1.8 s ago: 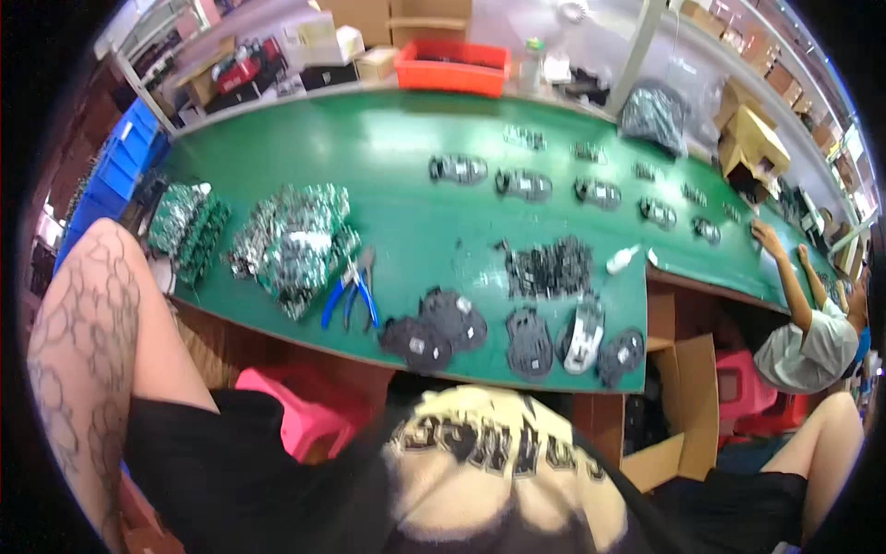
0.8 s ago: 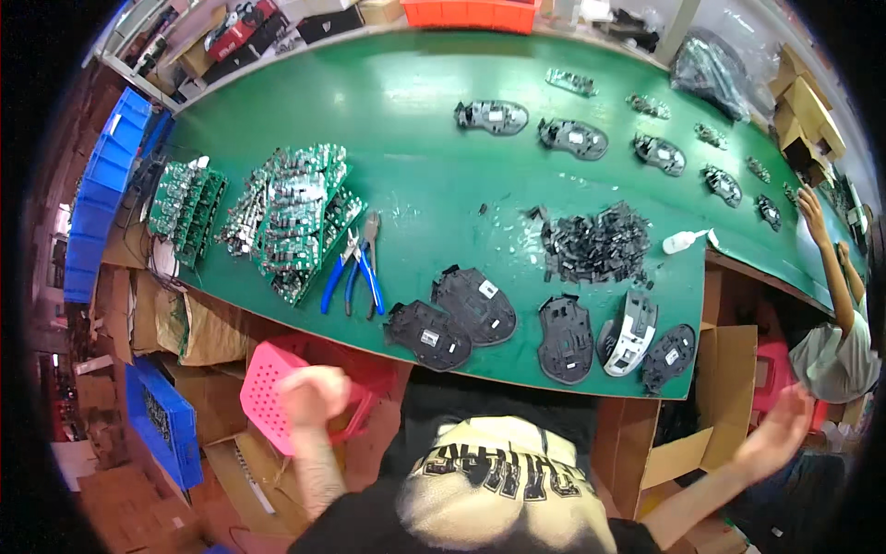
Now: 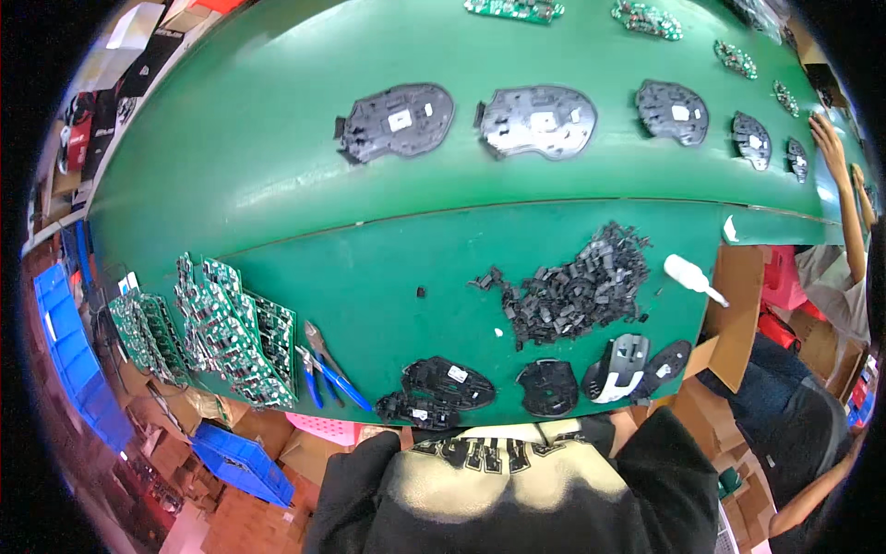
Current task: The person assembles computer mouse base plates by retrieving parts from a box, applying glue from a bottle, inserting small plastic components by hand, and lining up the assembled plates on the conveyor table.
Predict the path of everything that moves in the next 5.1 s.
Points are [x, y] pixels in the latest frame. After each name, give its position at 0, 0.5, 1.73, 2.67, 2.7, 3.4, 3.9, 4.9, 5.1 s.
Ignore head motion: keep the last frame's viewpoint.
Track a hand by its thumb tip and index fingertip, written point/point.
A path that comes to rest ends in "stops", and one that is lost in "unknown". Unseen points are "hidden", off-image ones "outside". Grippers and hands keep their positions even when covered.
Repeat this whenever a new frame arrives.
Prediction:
black mouse base plate: [418, 411] [418, 411] [328, 214] [370, 126] stops
left hand: [433, 311]/[444, 307] [386, 362]/[392, 353] [283, 217]/[262, 214] [458, 363]/[460, 350] [458, 363]/[459, 350] [446, 394]/[441, 395] [451, 386]/[448, 382] [459, 372]/[456, 369] [461, 367]/[458, 365]
right hand: [631, 392]/[631, 387] [610, 320]/[608, 314] [645, 313]/[642, 299] [556, 419]/[549, 405] [549, 433]/[540, 420] [477, 367]/[480, 365] [480, 357]/[481, 354] [518, 383]/[511, 375] [541, 391]/[534, 386]

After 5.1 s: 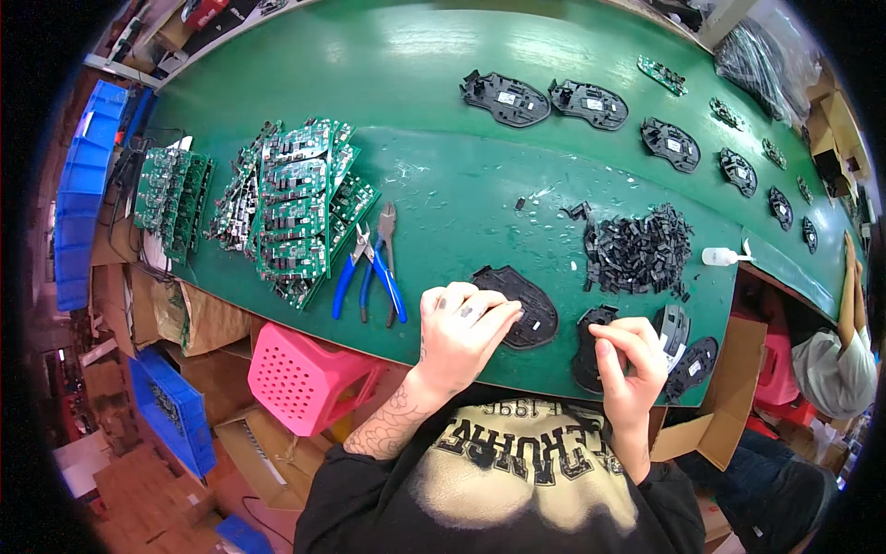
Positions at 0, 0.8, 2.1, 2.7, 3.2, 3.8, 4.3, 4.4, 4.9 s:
black mouse base plate: [519, 306] [507, 304] [490, 93] stops
black mouse base plate: [592, 349] [592, 349] [609, 356] [548, 343] [547, 338] [441, 158] [380, 93] [383, 91] [426, 88]
left hand: [512, 318]/[515, 308] [478, 296]/[471, 280] [589, 327]/[598, 300] [519, 324]/[527, 304] [527, 313]/[533, 295] [395, 145]/[389, 129] [357, 92]/[351, 86] [361, 92]/[354, 83] [628, 318]/[653, 286]
right hand: [597, 341]/[595, 327] [633, 352]/[635, 340] [657, 375]/[663, 363] [593, 335]/[600, 316] [569, 343]/[572, 324] [584, 377]/[582, 368] [549, 369]/[546, 359] [549, 369]/[546, 359] [541, 380]/[544, 371]

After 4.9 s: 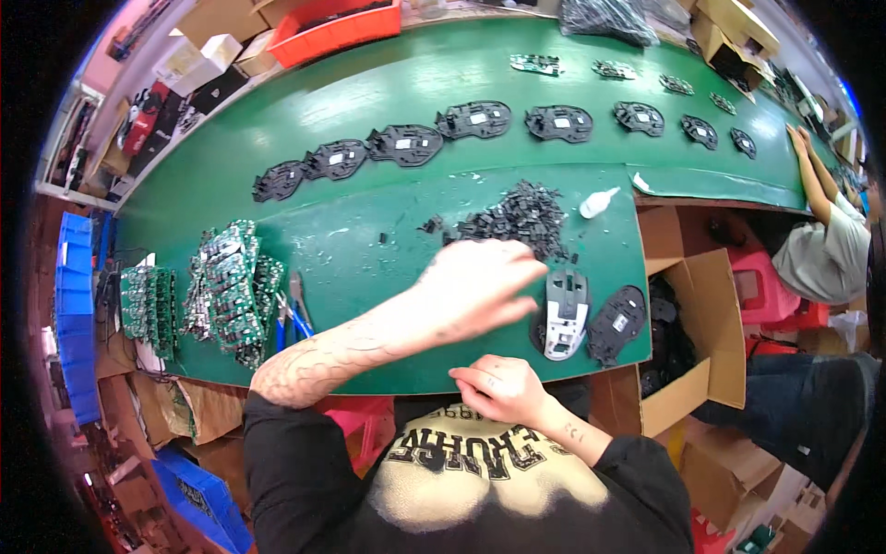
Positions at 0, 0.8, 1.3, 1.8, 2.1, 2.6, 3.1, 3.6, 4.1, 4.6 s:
black mouse base plate: [617, 324] [606, 324] [595, 337] [510, 327] [453, 313] [248, 177] [269, 188] stops
white and black mouse top shell: [563, 314] [457, 337] [411, 339] stops
left hand: [516, 300]/[531, 262] [420, 347]/[462, 323] [538, 383]/[543, 353] [485, 350]/[461, 298] [426, 332]/[404, 293] [231, 191]/[224, 183] [253, 193]/[245, 184] [327, 271]/[335, 253] [498, 427]/[496, 427] [467, 431]/[457, 430]
right hand: [463, 383]/[459, 374] [635, 298]/[641, 285] [630, 310]/[631, 310] [554, 309]/[560, 306] [503, 307]/[508, 300] [548, 321]/[541, 321] [536, 326]/[528, 328] [535, 342]/[528, 339] [538, 367]/[528, 364] [606, 362]/[597, 356]

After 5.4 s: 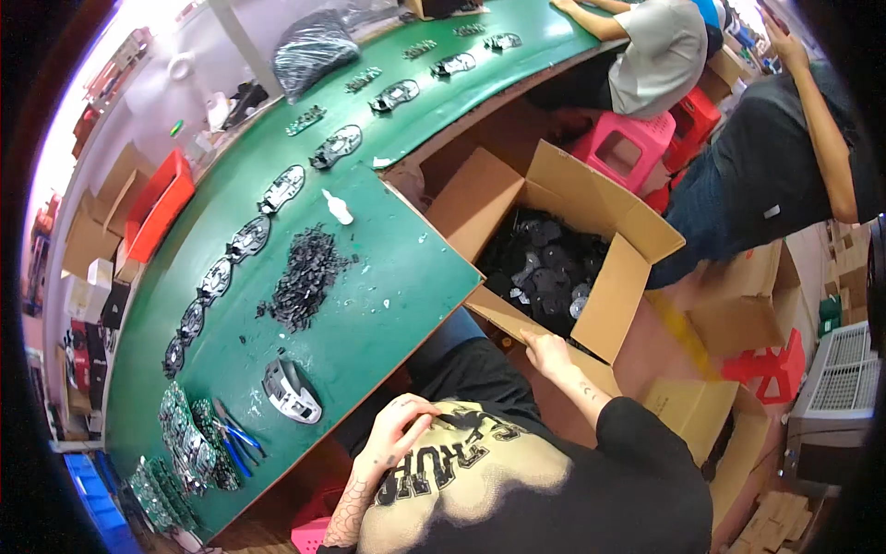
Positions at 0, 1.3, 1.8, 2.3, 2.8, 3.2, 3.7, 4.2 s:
white and black mouse top shell: [292, 389] [292, 389] [292, 389] [292, 389] [275, 417] [323, 380] [307, 381] [279, 208]
left hand: [427, 418]/[433, 413] [454, 354]/[469, 332] [486, 343]/[489, 330] [450, 346]/[455, 330] [287, 419]/[253, 406] [343, 381]/[302, 366] [315, 375]/[292, 363] [297, 195]/[315, 159]
right hand: [530, 349]/[523, 331] [587, 317]/[619, 300] [596, 290]/[618, 288] [575, 273]/[589, 274] [567, 275]/[569, 264] [577, 292]/[582, 284] [589, 287]/[589, 282] [549, 320]/[552, 310]

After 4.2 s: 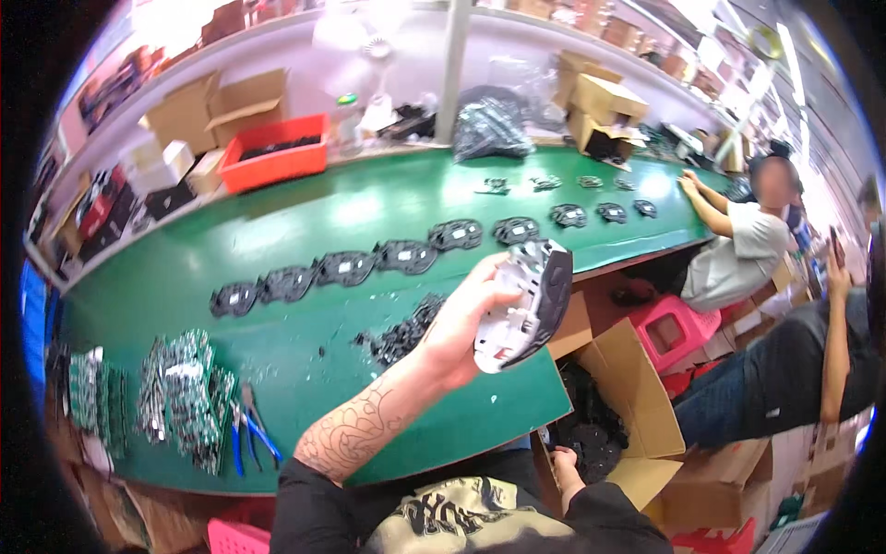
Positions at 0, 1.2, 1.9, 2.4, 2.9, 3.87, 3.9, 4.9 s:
white and black mouse top shell: [525, 306] [562, 323] [560, 248] [326, 206] [293, 236] stops
black mouse base plate: hidden hidden hidden hidden [604, 408] [396, 441] [387, 438] [379, 447]
black mouse base plate: hidden hidden hidden hidden [607, 405] [446, 406] [456, 405] [436, 417]
left hand: [508, 290]/[523, 264] [546, 312]/[554, 279] [454, 242]/[460, 223] [313, 207]/[308, 193] [332, 224]/[328, 184] [390, 445]/[385, 417] [379, 439]/[374, 414] [382, 486]/[378, 457]
right hand: [546, 453]/[551, 445] [540, 457]/[547, 451] [536, 454]/[547, 440] [553, 451]/[566, 438] [604, 420]/[622, 401] [470, 416]/[463, 383] [483, 413]/[479, 373] [489, 307]/[497, 284]

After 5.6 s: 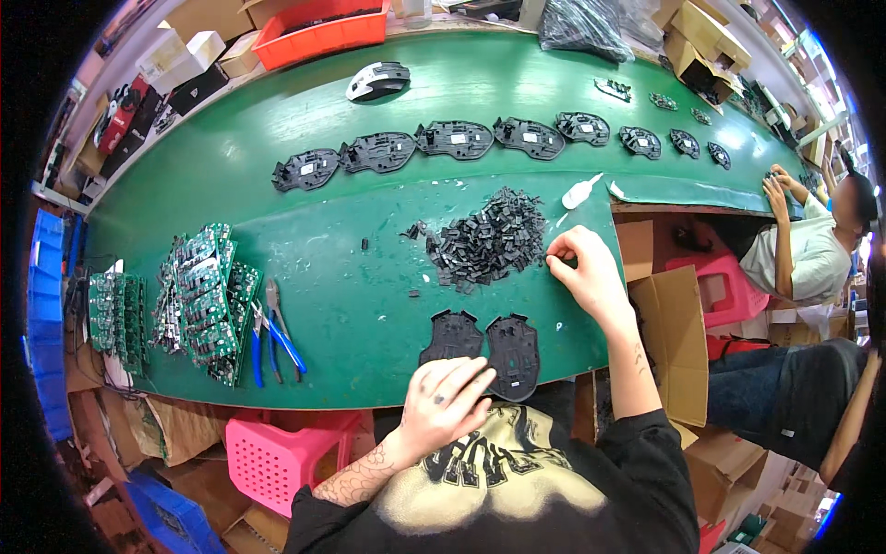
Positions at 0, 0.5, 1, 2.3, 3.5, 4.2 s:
left hand: [481, 400]/[490, 375] [511, 387]/[517, 351] unknown
right hand: [551, 261]/[556, 257] [553, 259]/[559, 256] [543, 257]/[548, 253] [545, 366]/[551, 359] [549, 333]/[548, 327] [490, 375]/[491, 366]

